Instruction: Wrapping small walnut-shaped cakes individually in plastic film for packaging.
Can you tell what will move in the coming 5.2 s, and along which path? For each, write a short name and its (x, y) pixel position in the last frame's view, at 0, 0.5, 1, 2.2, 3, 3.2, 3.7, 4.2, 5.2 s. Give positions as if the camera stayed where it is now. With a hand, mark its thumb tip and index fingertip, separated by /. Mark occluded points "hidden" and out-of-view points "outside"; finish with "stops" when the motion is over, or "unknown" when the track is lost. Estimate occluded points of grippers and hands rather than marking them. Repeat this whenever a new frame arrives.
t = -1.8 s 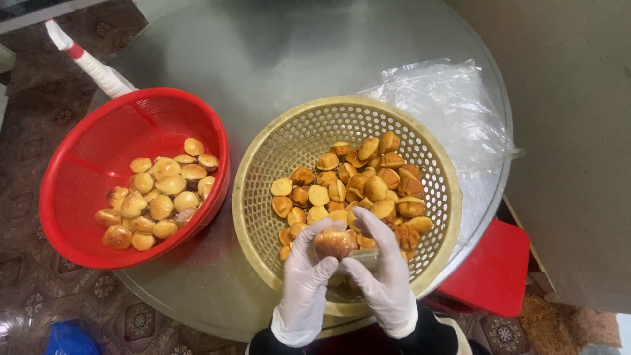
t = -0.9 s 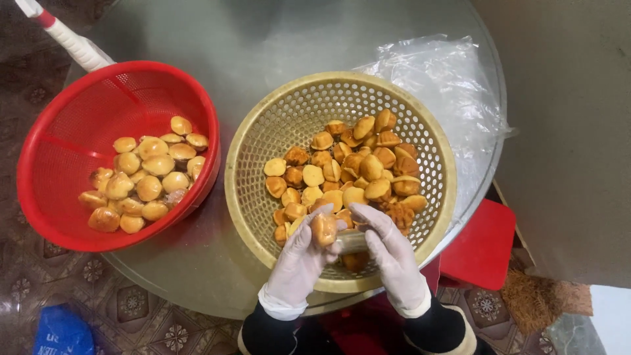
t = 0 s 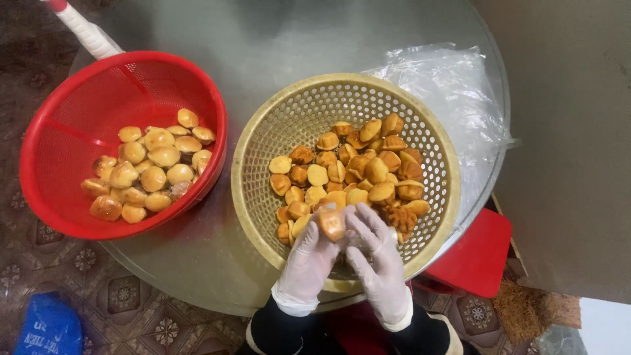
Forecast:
golden-brown walnut cake in film: (330, 223) (342, 246) (298, 248) (204, 147) hidden hidden hidden hidden hidden
walnut cake in crinkled film: (180, 189) (180, 189) (180, 189) hidden (183, 193) (187, 189) (183, 188) (165, 164) (177, 142)
left hand: (315, 225)/(336, 204) (348, 268)/(339, 224) (307, 260)/(305, 225) (209, 153)/(205, 142) (183, 189)/(181, 192) (191, 188)/(184, 183) (190, 188)/(183, 178) (149, 151)/(172, 145) (169, 139)/(173, 124)
right hand: (350, 251)/(352, 217) (357, 251)/(344, 239) (396, 242)/(381, 228) (388, 235)/(392, 220) (387, 236)/(391, 220) (386, 236)/(390, 220) (389, 236)/(391, 220) (395, 238)/(394, 221) (441, 243)/(447, 226)

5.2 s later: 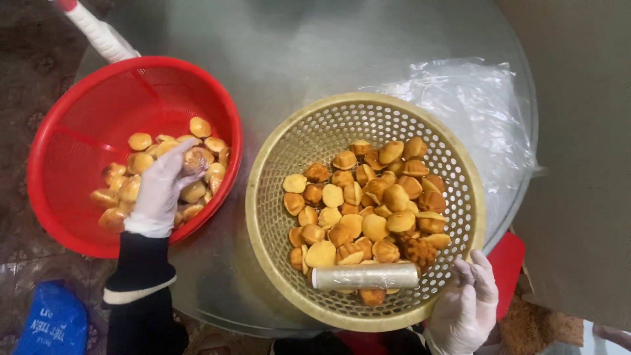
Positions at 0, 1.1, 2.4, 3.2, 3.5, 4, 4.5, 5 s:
roll of plastic film: (365, 277) (365, 277) (370, 275) (370, 277) (368, 273) (351, 282) (363, 289) (359, 292)
left hand: (187, 159)/(191, 141) (203, 185)/(208, 167) (369, 291)/(359, 272) (335, 279)/(343, 258) (329, 276)/(341, 265) (329, 288)/(343, 277) (317, 192)/(324, 184) (346, 160)/(349, 150)
right hand: (467, 286)/(475, 269) (464, 287)/(474, 270) (394, 282)/(392, 273) (403, 279)/(402, 271) (402, 274)/(401, 262) (361, 311)/(359, 267) (363, 310)/(358, 294) (355, 319)/(347, 302)

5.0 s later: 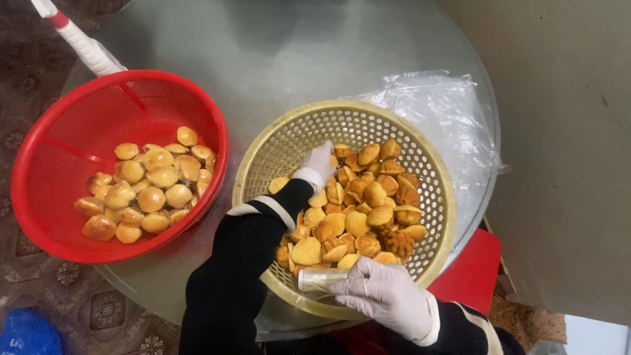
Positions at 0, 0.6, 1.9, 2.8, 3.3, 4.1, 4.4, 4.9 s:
roll of plastic film: (343, 281) (338, 273) (357, 268) stops
golden walnut-shaped cake: (332, 160) (337, 234) (346, 245) (345, 244) (346, 245) (347, 241) (352, 244) (347, 249)
left hand: (328, 164)/(331, 155) (327, 214)/(346, 209) (308, 238)/(354, 219) (348, 251)/(353, 222) (350, 255)/(351, 213) (352, 251)/(343, 208) (355, 247)/(345, 208) (343, 221)/(347, 197)
right hand: (339, 302)/(331, 286) (342, 275)/(343, 274) (331, 220)/(330, 218) (371, 213)/(360, 192) (373, 216)/(368, 216) (359, 254)/(351, 226) (349, 262)/(348, 229) (345, 267)/(342, 225)

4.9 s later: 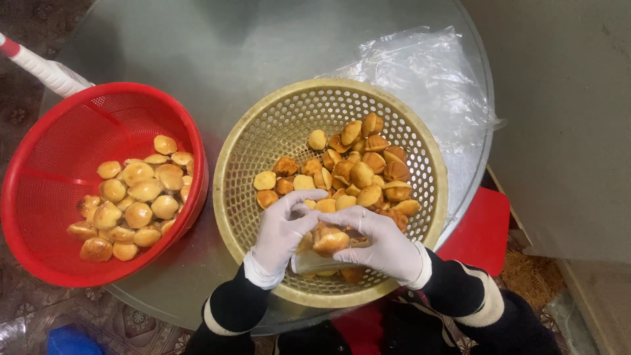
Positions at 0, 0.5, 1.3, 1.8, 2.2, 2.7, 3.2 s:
golden walnut-shaped cake: (331, 241) (331, 236) (332, 232) (329, 231) (327, 223) (323, 215) (315, 208)
left hand: (322, 213)/(324, 187) (312, 213)/(315, 197) (335, 248)/(320, 211) (337, 236)/(336, 203) (339, 233)/(347, 216) (348, 230)/(345, 222) (342, 219)/(339, 215)
right hand: (332, 259)/(325, 217) (333, 253)/(324, 218) (333, 250)/(333, 217) (336, 251)/(333, 217) (350, 258)/(345, 209) (357, 232)/(355, 229) (357, 223)/(354, 217)

